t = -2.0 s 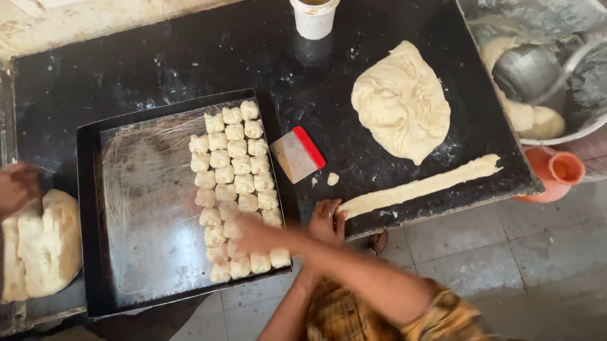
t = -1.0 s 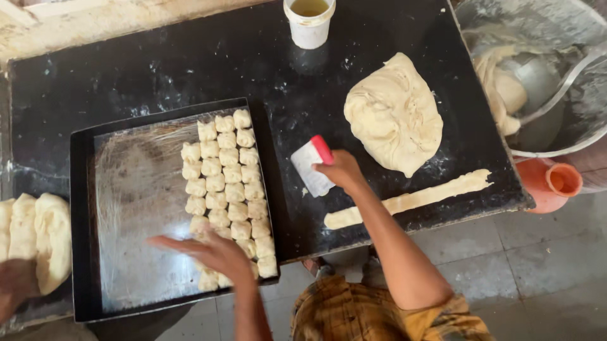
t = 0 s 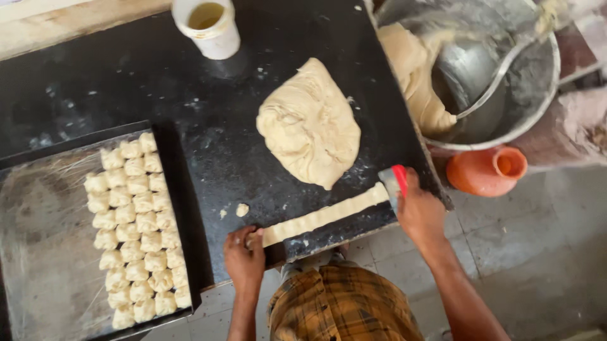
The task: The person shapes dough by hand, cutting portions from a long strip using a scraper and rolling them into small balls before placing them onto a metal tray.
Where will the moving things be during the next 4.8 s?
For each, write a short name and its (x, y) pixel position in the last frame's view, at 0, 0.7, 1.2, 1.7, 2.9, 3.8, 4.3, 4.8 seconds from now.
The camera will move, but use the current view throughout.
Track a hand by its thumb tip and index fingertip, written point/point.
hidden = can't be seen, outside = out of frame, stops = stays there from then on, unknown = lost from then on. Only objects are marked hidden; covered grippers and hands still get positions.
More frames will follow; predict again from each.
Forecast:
red-handled dough scraper: (394, 185) (366, 217) (317, 222) (284, 227) (248, 183) stops
long dough strip: (327, 215) (333, 216) (312, 225) (288, 233) hidden hidden hidden hidden
small dough portion: hidden hidden hidden hidden (256, 251) (279, 202) (244, 171) (199, 206)
left hand: (259, 230)/(252, 228) (260, 237)/(254, 225) (259, 241)/(255, 231) (259, 243)/(257, 232) (259, 238)/(271, 229) (276, 195)/(278, 176) (261, 162)/(247, 146) (187, 189)/(199, 175)
right hand: (398, 193)/(411, 166) (370, 231)/(385, 204) (327, 235)/(341, 209) (293, 242)/(302, 214) (269, 263)/(263, 254) (287, 216)/(281, 202) (275, 177)/(272, 169) (262, 202)/(250, 195)

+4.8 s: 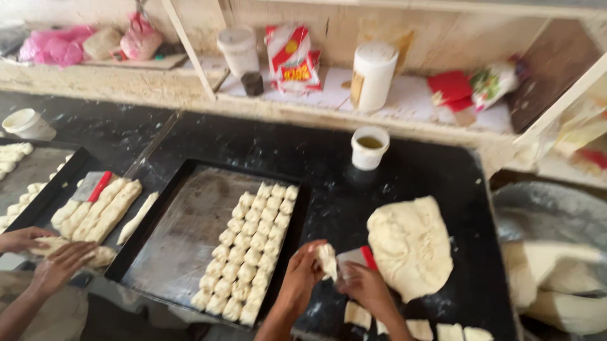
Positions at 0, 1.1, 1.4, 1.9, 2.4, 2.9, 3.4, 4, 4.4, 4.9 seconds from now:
small dough portion: (326, 260) (266, 203) (244, 193) (250, 188) stops
small dough portion: (358, 314) (358, 314) (356, 317) (353, 322) (313, 335) (302, 323) (310, 301) (334, 319) (350, 340) outside
left hand: (316, 245)/(326, 241) (223, 273)/(225, 261) (210, 293)/(213, 282) (284, 283)/(293, 281) (311, 320)/(319, 320) (300, 320)/(300, 308) (303, 300)/(312, 287) (331, 316)/(339, 304) outside/(358, 330) outside/(365, 326)
right hand: (351, 292)/(344, 280) (262, 208)/(257, 194) (238, 196)/(238, 183) (355, 318)/(360, 306) (327, 317)/(330, 307) (341, 283)/(337, 274) (316, 299)/(313, 288) (336, 331)/(331, 316) (363, 337)/(352, 314) outside/(360, 331)

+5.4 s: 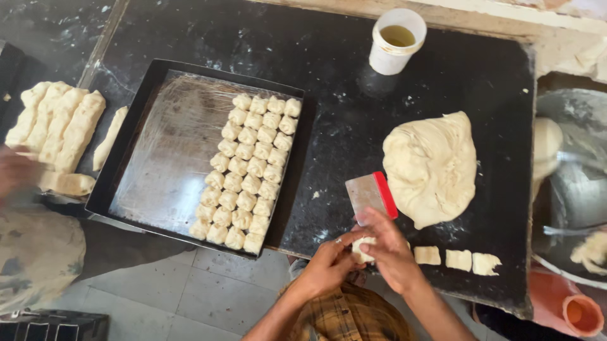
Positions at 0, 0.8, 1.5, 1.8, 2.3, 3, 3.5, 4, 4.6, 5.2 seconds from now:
small dough portion: (364, 249) (197, 211) (198, 216) stops
small dough portion: (399, 249) (399, 249) (399, 249) (407, 255) (376, 249) (356, 230) (368, 235) (388, 243) (402, 263) (376, 246)
left hand: (356, 256)/(368, 237) (137, 270)/(133, 258) (289, 229)/(291, 219) (385, 248)/(387, 241) (377, 253)/(378, 245) (358, 232)/(360, 224) (366, 240)/(367, 206) (380, 248)/(395, 239) (401, 264)/(402, 246) (369, 248)/(378, 233)
right hand: (362, 247)/(365, 213) (194, 213)/(187, 202) (414, 232)/(416, 223) (408, 260)/(413, 254) (424, 215)/(428, 209) (392, 255)/(389, 235) (388, 231)/(383, 216) (390, 253)/(404, 229) (408, 259)/(406, 251) (385, 235)/(363, 212)

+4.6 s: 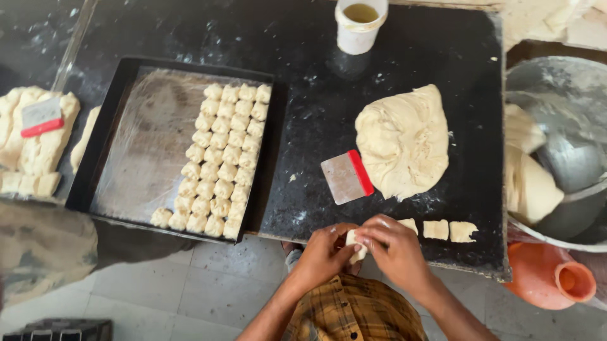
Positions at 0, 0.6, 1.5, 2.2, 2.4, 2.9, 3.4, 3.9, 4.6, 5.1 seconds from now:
small dough portion: (356, 244) (329, 231) (171, 205) stops
small dough portion: (408, 226) (408, 226) hidden (401, 242) (383, 239) (347, 232) (341, 216) (357, 238) (382, 255) (379, 247)
left hand: (354, 246)/(355, 228) (322, 234)/(332, 219) (188, 252)/(189, 243) (377, 237)/(382, 231) (383, 235)/(390, 234) (348, 226)/(353, 223) (344, 218)/(345, 207) (362, 240)/(369, 221) (382, 257)/(393, 246) (375, 257)/(374, 231)
right hand: (362, 240)/(360, 233) (334, 219)/(318, 199) (203, 193)/(198, 168) (400, 248)/(411, 242) (397, 241)/(399, 232) (406, 195)/(407, 192) (405, 228)/(398, 214) (372, 248)/(368, 234) (385, 265)/(396, 241) (381, 245)/(381, 234)

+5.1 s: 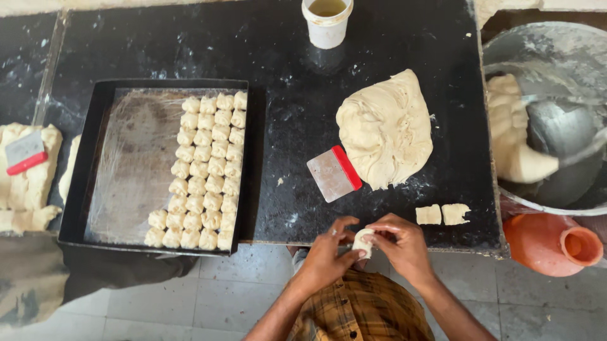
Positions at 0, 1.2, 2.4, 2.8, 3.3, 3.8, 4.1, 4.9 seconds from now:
small dough portion: (364, 242) (356, 218) (375, 247) (328, 238) (165, 199) stops
small dough portion: (428, 215) (428, 215) (428, 215) (428, 215) (428, 215) (428, 215) (428, 215) (354, 220)
left hand: (361, 252)/(357, 226) (357, 216)/(358, 204) (374, 253)/(382, 236) (324, 238)/(320, 211) (191, 259)/(197, 249) (204, 238)/(212, 232) (277, 212)/(286, 209) (360, 220)/(361, 212)
right hand: (368, 238)/(366, 228) (375, 248)/(371, 234) (379, 260)/(382, 237) (338, 248)/(328, 223) (167, 200)/(158, 194) (244, 166)/(238, 157) (419, 192)/(419, 185) (383, 189)/(384, 179)

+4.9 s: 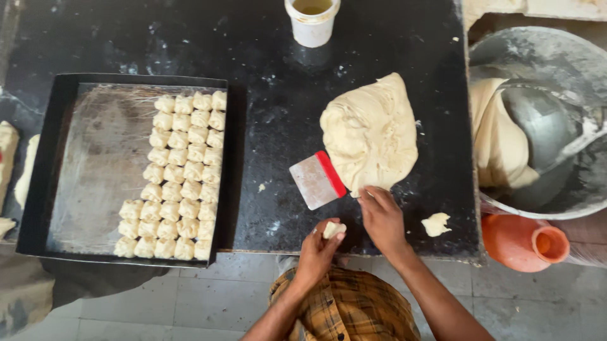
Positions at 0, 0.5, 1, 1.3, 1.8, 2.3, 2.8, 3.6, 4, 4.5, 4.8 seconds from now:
small dough portion: (333, 229) (311, 229) (332, 230) (349, 250) (353, 254) (347, 254) (343, 248) (352, 248) (361, 248) (331, 240) (190, 180)
left hand: (338, 233)/(340, 223) (306, 228)/(307, 219) (324, 235)/(334, 220) (346, 258)/(346, 225) (350, 259)/(361, 247) (347, 271)/(344, 246) (337, 251)/(344, 237) (357, 254)/(358, 241) (368, 258)/(366, 242) (328, 252)/(326, 234) (238, 275)/(244, 264)
right hand: (362, 202)/(363, 192) (362, 218)/(355, 215) (341, 243)/(332, 231) (358, 246)/(351, 233) (361, 268)/(358, 256) (358, 251)/(355, 240) (341, 267)/(339, 259) (358, 258)/(351, 240) (366, 256)/(360, 239) (339, 249)/(329, 233) (195, 183)/(188, 181)

